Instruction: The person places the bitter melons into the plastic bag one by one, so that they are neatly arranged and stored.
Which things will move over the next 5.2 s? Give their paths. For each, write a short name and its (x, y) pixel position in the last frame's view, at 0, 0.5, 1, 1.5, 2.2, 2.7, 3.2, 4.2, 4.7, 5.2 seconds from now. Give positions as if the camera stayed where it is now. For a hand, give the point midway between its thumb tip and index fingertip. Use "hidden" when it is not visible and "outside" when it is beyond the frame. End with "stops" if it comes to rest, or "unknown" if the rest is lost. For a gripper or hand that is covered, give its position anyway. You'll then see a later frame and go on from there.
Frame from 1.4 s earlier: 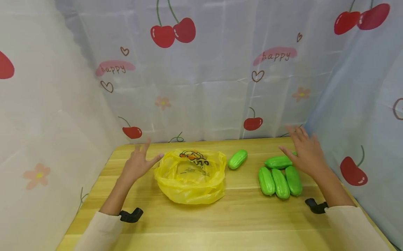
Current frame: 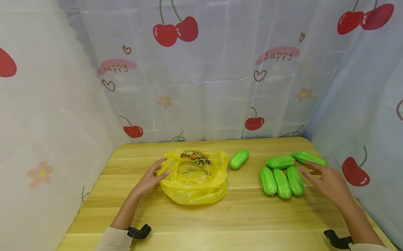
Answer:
green bitter melon: (295, 181) (295, 181) (295, 181) (295, 181) (295, 181) (296, 181) (296, 180) (299, 168) (283, 161) (266, 160)
right hand: (303, 167) (302, 174) (303, 176) (302, 178) (300, 181) (300, 180) (301, 180) (305, 173) (290, 167) (275, 164)

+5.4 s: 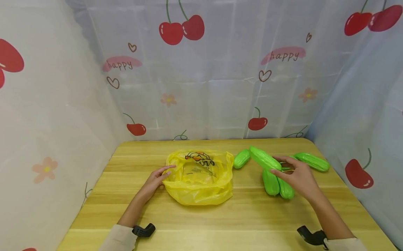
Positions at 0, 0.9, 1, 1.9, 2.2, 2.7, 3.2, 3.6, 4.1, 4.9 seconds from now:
green bitter melon: (265, 160) (234, 158) (231, 157) (212, 159) (206, 160) (201, 163) (199, 166) stops
right hand: (273, 164) (245, 160) (242, 160) (221, 160) (216, 160) (209, 163) (206, 166) stops

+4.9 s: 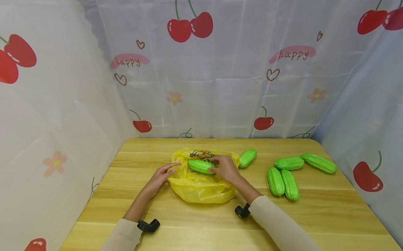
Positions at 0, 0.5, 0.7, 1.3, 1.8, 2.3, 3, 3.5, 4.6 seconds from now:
right hand: (210, 165) (211, 164) (213, 164) (231, 165) (252, 168) (270, 172) (290, 179) (298, 183) (296, 188)

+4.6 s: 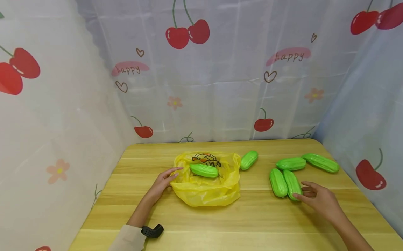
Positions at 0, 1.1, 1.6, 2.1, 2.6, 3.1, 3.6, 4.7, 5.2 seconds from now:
green bitter melon: (292, 185) (292, 183) (296, 181) (301, 179) (292, 172) (280, 168) (270, 166) (253, 166) (240, 166)
right hand: (299, 188) (299, 187) (304, 185) (310, 181) (302, 176) (292, 171) (282, 168) (264, 166) (251, 167)

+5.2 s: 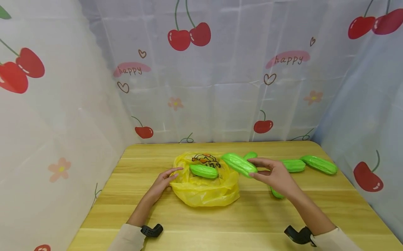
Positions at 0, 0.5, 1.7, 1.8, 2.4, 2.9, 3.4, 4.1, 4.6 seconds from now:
green bitter melon: (240, 165) (227, 166) (207, 174) (206, 174) (204, 177) stops
right hand: (250, 167) (237, 169) (216, 175) (215, 176) (212, 178) stops

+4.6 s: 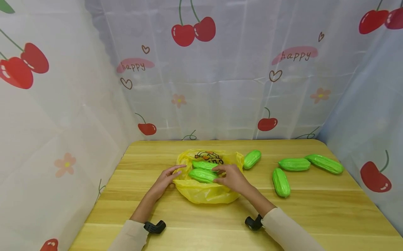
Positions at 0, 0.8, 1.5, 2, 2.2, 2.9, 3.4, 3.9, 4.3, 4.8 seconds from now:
green bitter melon: (281, 183) (281, 183) (281, 183) (281, 183) (281, 183) (281, 183) (280, 182) (279, 173) (275, 167) (263, 160)
right hand: (214, 176) (239, 167) (269, 170) (283, 175) (287, 175) (286, 182) (284, 184) (284, 176) (282, 170) (272, 164)

